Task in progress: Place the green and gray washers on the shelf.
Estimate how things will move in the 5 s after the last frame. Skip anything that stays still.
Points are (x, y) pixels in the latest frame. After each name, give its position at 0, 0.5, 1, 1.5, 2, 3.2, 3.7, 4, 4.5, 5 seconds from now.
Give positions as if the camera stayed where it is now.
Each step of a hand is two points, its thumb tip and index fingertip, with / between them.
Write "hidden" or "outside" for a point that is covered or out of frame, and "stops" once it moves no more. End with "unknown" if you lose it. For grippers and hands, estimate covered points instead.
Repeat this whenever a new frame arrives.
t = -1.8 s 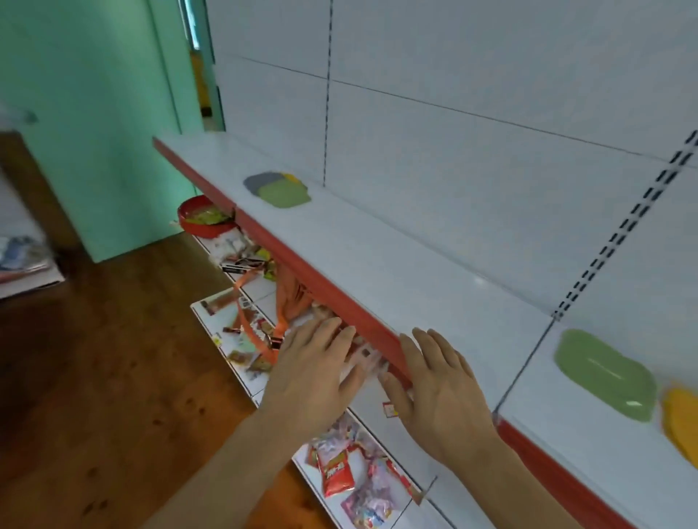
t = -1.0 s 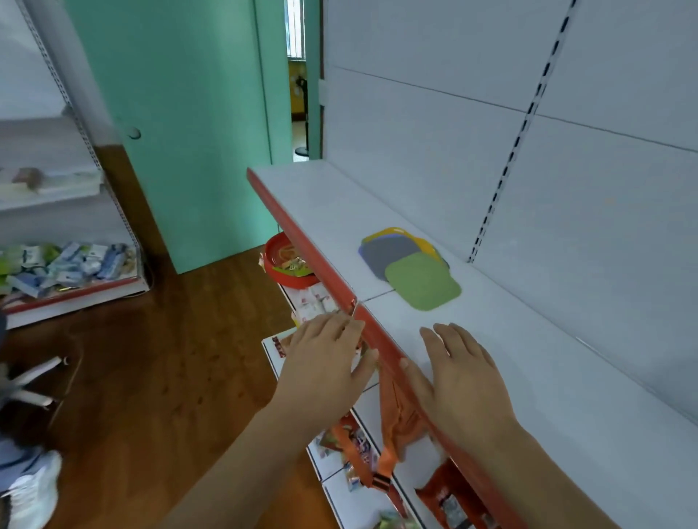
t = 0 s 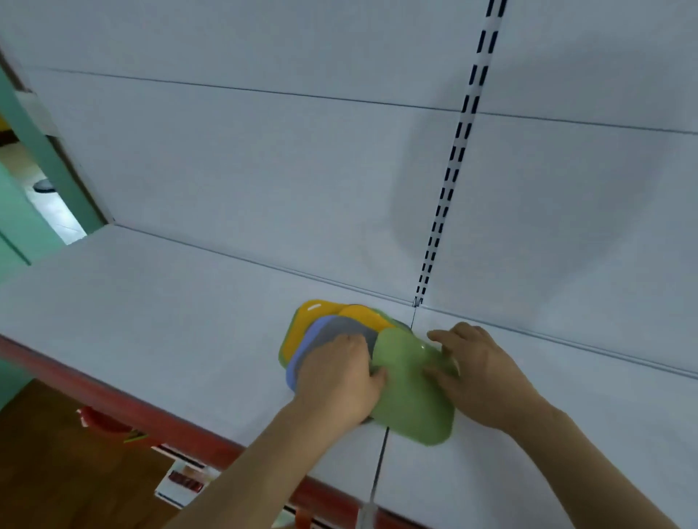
green square silicone washer: (412, 385) (278, 304) (300, 351) (311, 334) (291, 334) (321, 339) outside outside outside outside
gray square silicone washer: (345, 329) (345, 329) (351, 369) (355, 347) (337, 380) (425, 419) outside hidden hidden hidden
left hand: (384, 364)/(360, 374) (285, 290)/(286, 288) (282, 324)/(274, 324) (289, 341)/(271, 333) (263, 319)/(274, 319) (319, 322)/(337, 307) outside/(681, 502) outside outside outside
right hand: (433, 372)/(430, 346) (425, 359)/(411, 345) (377, 377)/(393, 361) (402, 344)/(398, 344) (362, 446)/(368, 427) (484, 454)/(479, 437) outside unknown

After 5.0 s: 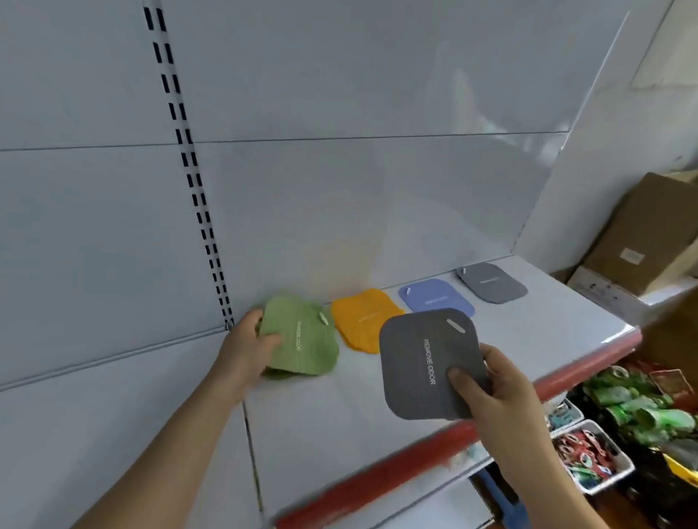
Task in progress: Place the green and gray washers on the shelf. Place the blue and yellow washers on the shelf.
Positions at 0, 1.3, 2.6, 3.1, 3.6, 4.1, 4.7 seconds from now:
gray square silicone washer: (431, 363) (509, 262) (485, 284) stops
left hand: (285, 339)/(286, 320) (461, 290)/(437, 283) (310, 492)/(256, 470) outside unknown
right hand: (457, 377)/(452, 358) (512, 269)/(506, 257) (369, 424)/(352, 383) outside outside outside outside

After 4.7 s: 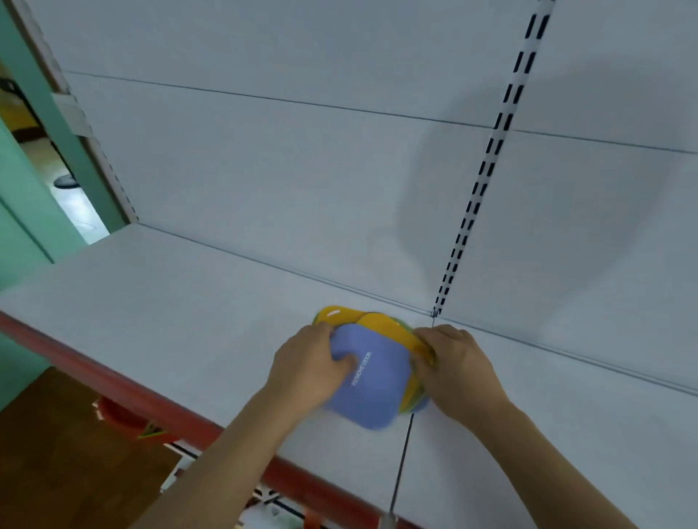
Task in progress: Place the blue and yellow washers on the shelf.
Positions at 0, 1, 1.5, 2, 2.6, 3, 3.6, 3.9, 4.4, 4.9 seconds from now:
blue square silicone washer: (368, 373) (320, 344) (323, 327) (330, 350) (473, 392) outside outside outside outside outside
yellow square silicone washer: (401, 340) (390, 378) (421, 353) (416, 406) (651, 525) hidden hidden hidden hidden outside
left hand: (353, 356)/(335, 341) (297, 330)/(300, 320) (304, 320)/(313, 304) (304, 339)/(321, 321) (429, 369)/(447, 346) outside outside outside outside outside
right hand: (417, 361)/(416, 351) (419, 387)/(428, 383) (471, 353)/(452, 368) (440, 423)/(452, 394) outside unknown

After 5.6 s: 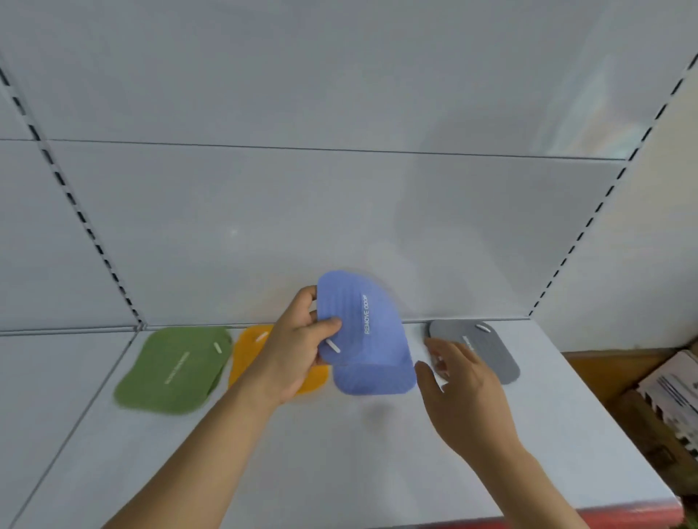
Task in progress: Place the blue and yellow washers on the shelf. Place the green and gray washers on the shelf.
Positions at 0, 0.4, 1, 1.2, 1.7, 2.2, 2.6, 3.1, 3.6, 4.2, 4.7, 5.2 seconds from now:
blue square silicone washer: (362, 322) (389, 352) (382, 356) stops
left hand: (334, 329)/(338, 303) (367, 354)/(357, 321) (349, 365)/(327, 343) (306, 386)/(281, 363) outside outside outside outside outside outside outside outside
right hand: (421, 369)/(425, 346) (469, 386)/(468, 366) (429, 388)/(434, 364) (382, 406)/(390, 376) outside/(60, 521) outside outside outside outside outside outside outside

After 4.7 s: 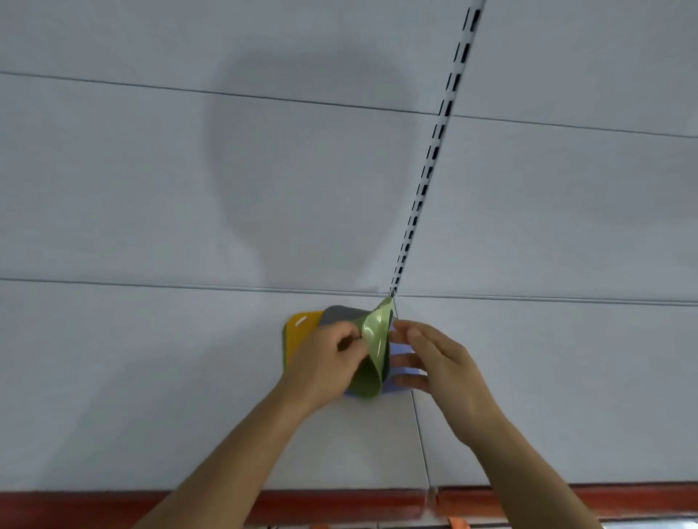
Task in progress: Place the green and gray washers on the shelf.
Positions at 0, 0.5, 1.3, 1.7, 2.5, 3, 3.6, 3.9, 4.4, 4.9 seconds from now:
green square silicone washer: (374, 349) (320, 322) (337, 358) (337, 358) (342, 355) (376, 332) outside outside outside outside
gray square silicone washer: (342, 319) (377, 330) (419, 356) (420, 354) (416, 352) (501, 364) outside outside outside outside
left hand: (363, 342)/(358, 358) (276, 317)/(279, 314) (320, 332)/(309, 328) (325, 346)/(282, 348) (299, 371)/(291, 370) (358, 318)/(369, 294) outside outside outside outside
right hand: (412, 336)/(392, 331) (397, 345)/(391, 345) (441, 363)/(430, 329) (446, 379)/(434, 333) (446, 369)/(442, 363) (548, 378)/(529, 367) outside outside outside outside

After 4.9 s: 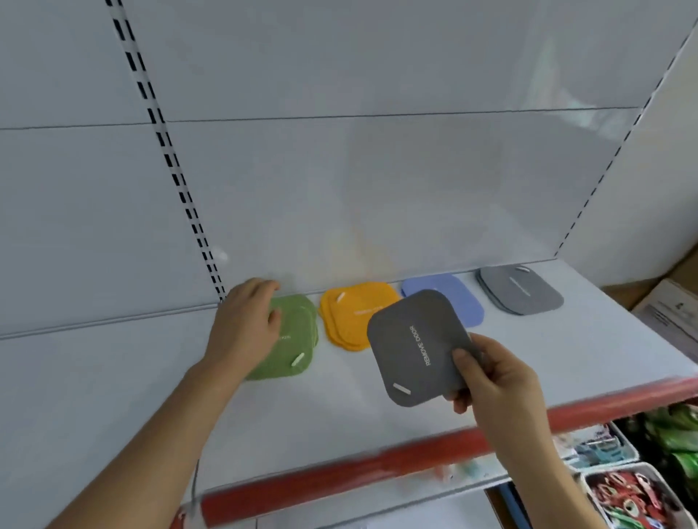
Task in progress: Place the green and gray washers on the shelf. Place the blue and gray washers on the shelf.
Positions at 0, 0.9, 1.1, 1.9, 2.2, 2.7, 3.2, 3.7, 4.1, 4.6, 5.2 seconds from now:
green square silicone washer: (286, 337) (272, 336) (272, 336) (272, 336) (272, 336) (272, 336) hidden hidden hidden hidden hidden
gray square silicone washer: (421, 347) (543, 275) (532, 281) (569, 286) hidden hidden hidden hidden hidden hidden hidden
left hand: (272, 315)/(274, 293) (491, 308)/(468, 292) (502, 306)/(476, 291) (408, 386)/(363, 361) outside outside outside outside outside outside outside
right hand: (463, 357)/(447, 349) (562, 285)/(555, 279) (545, 290)/(536, 288) (445, 370)/(435, 326) (289, 523)/(291, 436) outside outside outside outside outside outside

